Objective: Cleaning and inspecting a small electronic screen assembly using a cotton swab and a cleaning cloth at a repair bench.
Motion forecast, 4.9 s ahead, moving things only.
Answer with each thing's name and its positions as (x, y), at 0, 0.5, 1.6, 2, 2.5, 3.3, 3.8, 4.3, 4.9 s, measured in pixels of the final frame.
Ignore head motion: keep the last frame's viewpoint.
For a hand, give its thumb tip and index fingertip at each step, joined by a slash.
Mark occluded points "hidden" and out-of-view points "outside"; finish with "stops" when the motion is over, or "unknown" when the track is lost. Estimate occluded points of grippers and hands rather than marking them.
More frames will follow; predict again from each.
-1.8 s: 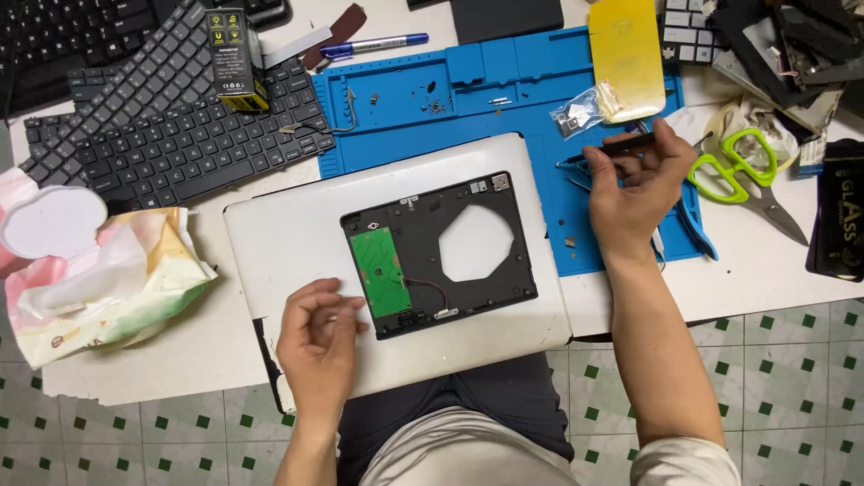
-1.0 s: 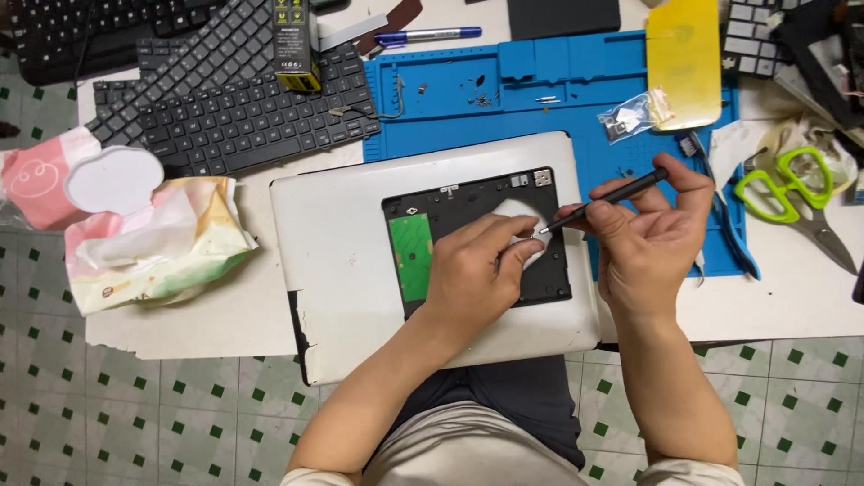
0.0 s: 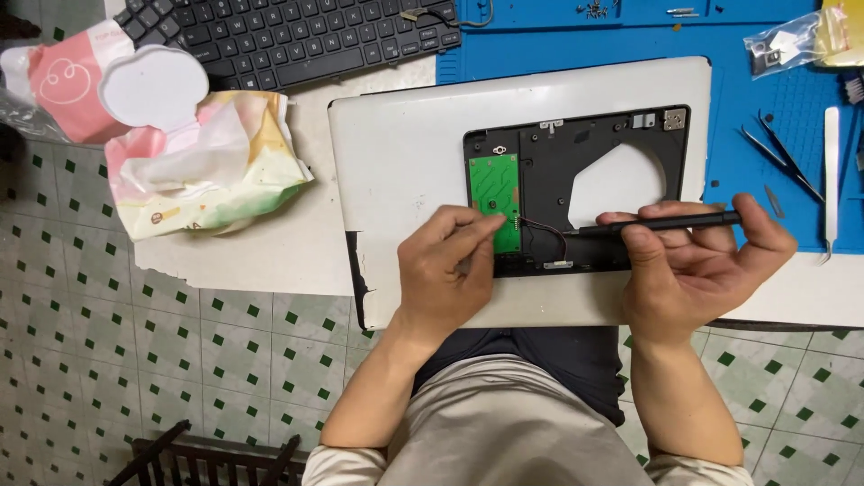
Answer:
black precision screwdriver: (657, 224) (682, 237) (683, 239) (677, 237) (593, 234) (564, 224) (562, 224) (563, 225) (551, 231)
left hand: (482, 230)/(502, 219) (473, 225)/(499, 226) (515, 211)/(532, 200) (504, 212)/(504, 195) (505, 206)/(500, 192) (496, 206)/(496, 195) (493, 207)/(495, 198) (496, 211)/(503, 202) (498, 210)/(501, 202)
right hand: (641, 221)/(735, 209) (661, 221)/(763, 237) (662, 236)/(766, 239) (655, 232)/(763, 234) (570, 231)/(668, 235) (544, 226)/(613, 218) (547, 225)/(614, 222) (547, 227)/(614, 224) (538, 228)/(588, 238)

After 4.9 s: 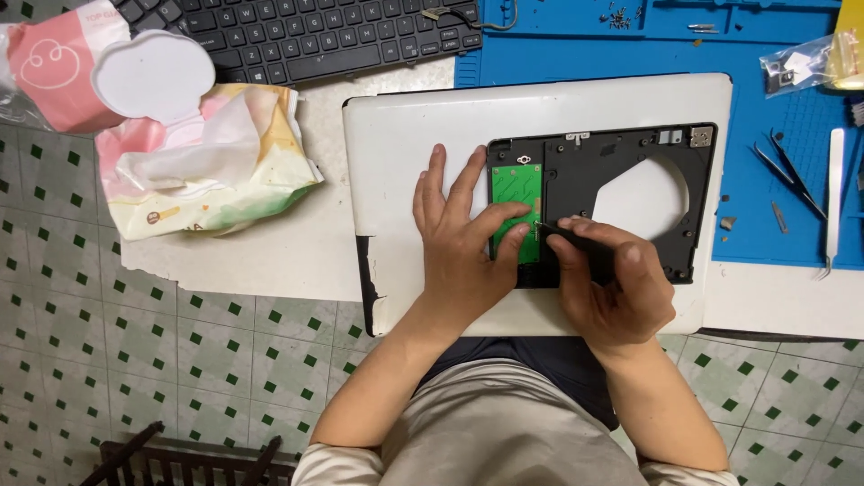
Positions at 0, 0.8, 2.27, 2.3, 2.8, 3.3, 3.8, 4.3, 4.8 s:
black precision screwdriver: (587, 246) (574, 237) (577, 243) (575, 247) (579, 242) (556, 247) (572, 255) (764, 268) (758, 269)
black plastic casing with green circuit board: (598, 207) (597, 210) (596, 211) (596, 211) (595, 210) (594, 211) (594, 215) (600, 216) (601, 228)
left hand: (521, 220)/(526, 212) (518, 223)/(525, 214) (522, 236)/(513, 202) (522, 236)/(513, 202) (522, 234)/(513, 204) (522, 233)/(512, 201) (525, 237)/(499, 186) (533, 231)/(483, 178) (552, 243)/(521, 197)
right hand: (566, 241)/(639, 258) (555, 233)/(605, 240) (544, 244)/(593, 231) (542, 244)/(585, 232) (554, 240)/(617, 225) (538, 240)/(570, 244) (539, 237)/(603, 239) (757, 270)/(837, 248) (750, 272)/(830, 249)

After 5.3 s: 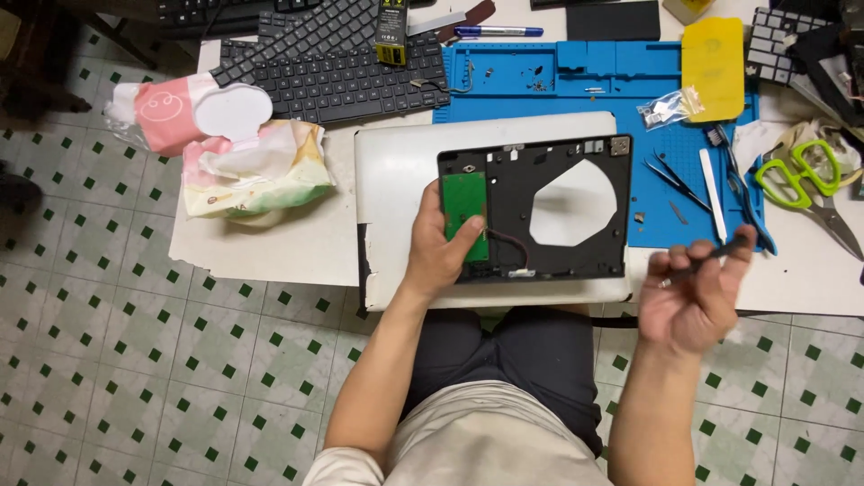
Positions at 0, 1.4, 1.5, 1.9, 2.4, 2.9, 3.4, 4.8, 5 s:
black precision screwdriver: (702, 262) (665, 286) (659, 286) (651, 283) (665, 278) (689, 259) outside outside outside
black plastic casing with green circuit board: (535, 209) (514, 230) (516, 232) (512, 233) (494, 230) (476, 218) (489, 204) stops
left hand: (479, 217)/(463, 181) (454, 251)/(446, 214) (451, 259)/(445, 217) (443, 266)/(440, 219) (436, 252)/(433, 207) (426, 232)/(415, 198) (439, 220)/(412, 187) (416, 206)/(402, 184) (414, 207)/(399, 184)
right hand: (706, 259)/(745, 235) (659, 287)/(712, 249) (652, 284)/(704, 247) (642, 283)/(689, 244) (660, 276)/(709, 242) (686, 258)/(732, 231) outside outside outside

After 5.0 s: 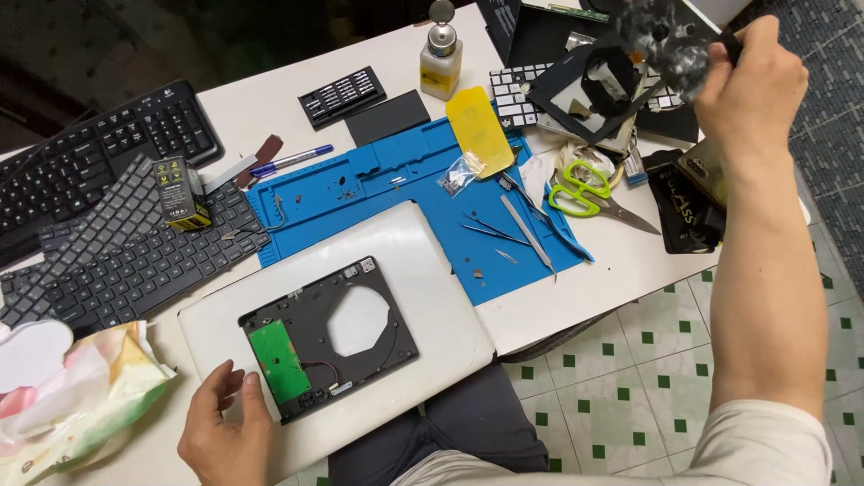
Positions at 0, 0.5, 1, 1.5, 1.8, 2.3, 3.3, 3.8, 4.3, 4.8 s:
black precision screwdriver: (730, 49) (772, 65) hidden hidden hidden (635, 272) (530, 266) (498, 264) stops
small LCD screen panel: (671, 40) (703, 39) (633, 100) (633, 108) (637, 107) (578, 175) (379, 372) (351, 370) (362, 361) (359, 364)
black curved tweezers: (494, 229) (494, 229) (494, 229) (494, 229) (494, 229) (494, 229) (494, 229) (494, 229) (489, 227) (520, 215)
left hand: (249, 378)/(224, 363) (248, 370)/(229, 357) (245, 371)/(227, 361) (243, 375)/(224, 363) (237, 377)/(224, 363) (313, 376)/(301, 353) (338, 417)/(338, 385) (304, 410)/(306, 400) (318, 399)/(320, 380) (314, 404)/(319, 382)
right hand: (725, 47)/(743, 48) (760, 49)/(771, 64) (668, 138)/(674, 162) (675, 151)/(679, 170) (691, 167)/(692, 185) (649, 240)/(656, 249) (537, 358)/(519, 334) (514, 274)/(506, 262) (496, 234)/(496, 219) (537, 227)/(533, 224)

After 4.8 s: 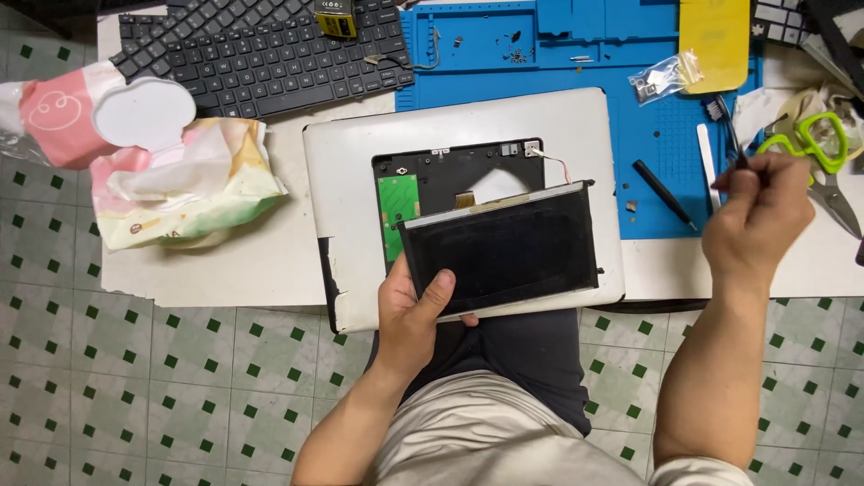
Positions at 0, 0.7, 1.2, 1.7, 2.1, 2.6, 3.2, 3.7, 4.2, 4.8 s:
small LCD screen panel: (499, 251) (495, 263) (499, 287) (501, 267) (502, 244) (521, 225) (511, 224) (516, 224) (523, 230) (521, 232)
black curved tweezers: (737, 151) (638, 247) (635, 247) (645, 233) (633, 289) (575, 303) (499, 322) (490, 321) stops
left hand: (450, 274)/(451, 254) (442, 281)/(445, 268) (450, 296)/(452, 285) (449, 281)/(451, 268) (436, 268)/(443, 246) (442, 262)/(463, 237) (437, 262)/(449, 229) (440, 262)/(450, 228) (447, 267)/(463, 233) (446, 264)/(461, 230)
right hand: (751, 173)/(750, 168) (634, 259)/(613, 244) (603, 248)/(590, 244) (621, 237)/(619, 213) (605, 286)/(607, 252) (557, 332)/(539, 322) (483, 325)/(492, 327) (485, 326)/(497, 331) (490, 326)/(507, 333) (492, 323)/(504, 329)

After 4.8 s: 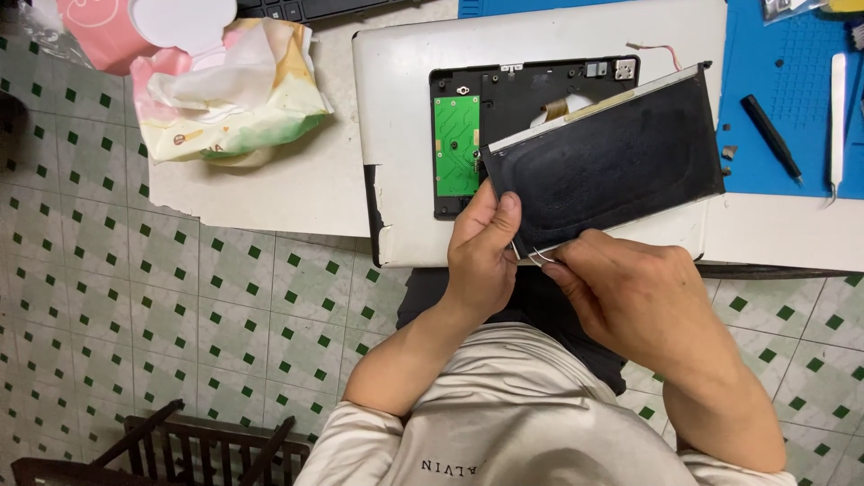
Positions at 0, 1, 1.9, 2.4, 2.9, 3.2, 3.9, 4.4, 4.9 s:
small LCD screen panel: (605, 162) (607, 163) (608, 183) (602, 187) (600, 200) (593, 213) (593, 240) (596, 249) (572, 230)
black curved tweezers: (553, 259) (563, 258) (618, 258) (581, 274) (611, 280) (686, 289) (762, 232) (753, 226) (832, 168)
left hand: (510, 195)/(529, 158) (512, 195)/(528, 157) (531, 211)/(546, 193) (528, 217)/(535, 201) (521, 223)/(533, 206) (515, 230)/(527, 210) (521, 245)/(524, 227) (526, 248)/(529, 235) (514, 240)/(512, 237)
right hand: (556, 264)/(568, 272) (562, 265)/(565, 271) (610, 255)/(627, 206) (573, 276)/(574, 233) (602, 279)/(608, 240) (667, 281)/(693, 236) (727, 189)/(733, 243) (717, 204)/(737, 251) (813, 145)/(803, 147)

